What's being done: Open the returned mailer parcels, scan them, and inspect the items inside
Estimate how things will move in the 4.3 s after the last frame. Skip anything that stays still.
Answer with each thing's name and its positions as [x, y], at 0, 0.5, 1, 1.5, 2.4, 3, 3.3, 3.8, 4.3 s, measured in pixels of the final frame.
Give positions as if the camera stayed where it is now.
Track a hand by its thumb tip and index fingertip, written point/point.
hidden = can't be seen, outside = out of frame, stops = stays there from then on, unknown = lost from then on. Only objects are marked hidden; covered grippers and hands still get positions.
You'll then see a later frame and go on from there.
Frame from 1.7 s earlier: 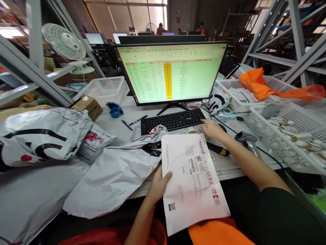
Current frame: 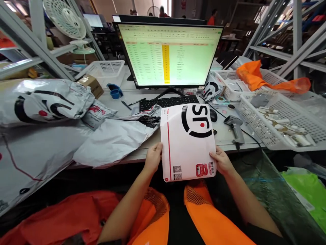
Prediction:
white SF cardboard envelope: [187, 142] [176, 149] [173, 149] [178, 150] [174, 149] [188, 153] [186, 160] [182, 161] [175, 165]
black and yellow utility knife: [206, 130] [206, 130] [213, 123] [185, 140] [220, 131] stops
left hand: [163, 142]/[166, 145] [162, 130]/[161, 131] [151, 132]/[151, 133] [164, 134]/[167, 135] [152, 135]/[152, 141] [173, 148]/[172, 133] [172, 154]/[171, 144] [172, 154]/[168, 152] [159, 163]/[162, 145]
right hand: [209, 153]/[207, 146] [209, 146]/[205, 145] [211, 128]/[210, 123] [190, 147]/[186, 137] [193, 136]/[191, 127] [180, 156]/[183, 160] [179, 171]/[188, 173] [191, 175]/[193, 173] [195, 169]/[199, 172]

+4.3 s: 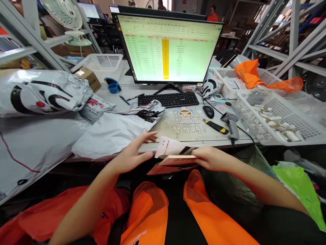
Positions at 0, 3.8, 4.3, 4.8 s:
white SF cardboard envelope: [173, 157] hidden hidden [307, 169]
flat beige and white beauty packet: [179, 157] hidden [191, 129] [179, 109]

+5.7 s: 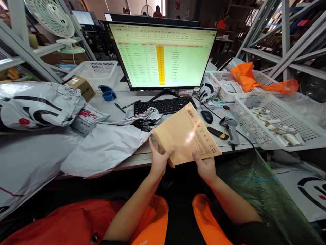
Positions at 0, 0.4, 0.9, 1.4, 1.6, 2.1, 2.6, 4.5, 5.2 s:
gray handheld barcode scanner: [230, 129] [230, 129] [235, 127] [230, 124] [228, 123] [237, 125] [237, 125] [238, 127] [209, 144]
flat beige and white beauty packet: [186, 136] [179, 140] [165, 142] [165, 143] [162, 147] [179, 159] hidden hidden hidden
crumpled white poly mailer: [107, 144] [107, 144] [107, 144] [107, 144] [107, 144] [107, 144] [107, 144] [136, 137] [155, 134]
left hand: [172, 147]/[150, 136] [166, 144]/[159, 140] [157, 147]/[151, 145] [158, 149]/[151, 147] [154, 153]/[147, 152] [167, 159]/[160, 153] [189, 164]/[191, 160] [116, 143]/[112, 139] [140, 174]/[146, 173]
right hand: [195, 150]/[194, 143] [213, 145]/[205, 140] [227, 131]/[231, 129] unknown

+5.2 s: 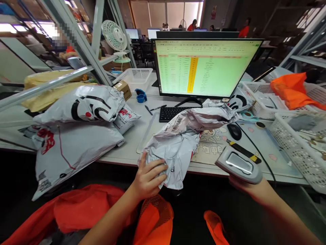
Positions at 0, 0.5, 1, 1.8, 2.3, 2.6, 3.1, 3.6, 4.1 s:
gray handheld barcode scanner: [239, 167] [238, 159] [269, 151] [270, 153] stops
black and yellow utility knife: [244, 152] [244, 152] [244, 152] [244, 152] [240, 150] [259, 164] [196, 156] [231, 151] [239, 155]
crumpled white poly mailer: [178, 142] [180, 140] [180, 150] [169, 167] [177, 144] [186, 142] [194, 139] [187, 146] [193, 141]
left hand: [160, 178]/[165, 179] [160, 185]/[169, 183] [157, 172]/[143, 151] [146, 179]/[151, 172] [163, 159]/[166, 156] [170, 145]/[170, 151] [176, 155]/[176, 158] [177, 161]/[173, 157] [187, 136]/[184, 140]
right hand: [229, 179]/[227, 163] [227, 170]/[226, 150] [270, 149]/[274, 154] [202, 119]/[204, 116] [239, 155]/[244, 150] [249, 167]/[251, 158] [195, 162]/[193, 151] [224, 150]/[223, 148] [189, 163]/[187, 152]

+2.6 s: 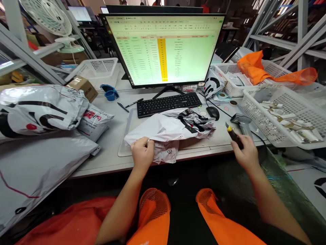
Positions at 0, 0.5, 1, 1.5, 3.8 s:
black and yellow utility knife: [235, 137] [180, 144] [212, 131] [218, 133] [218, 133]
crumpled white poly mailer: [168, 132] [175, 127] [169, 136] [173, 129] [167, 138]
left hand: [152, 138]/[153, 145] [160, 147]/[161, 150] [162, 154]/[158, 150] [167, 126]/[165, 131] [142, 162]/[138, 160]
right hand: [227, 141]/[228, 133] [181, 149]/[177, 140] [206, 132]/[205, 130] [174, 152]/[171, 141] unknown

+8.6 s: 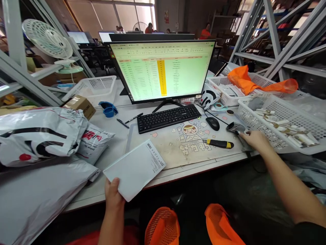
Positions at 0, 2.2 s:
stuffed white SF poly mailer: [41, 135] [77, 122]
left hand: [118, 174]/[117, 168] outside

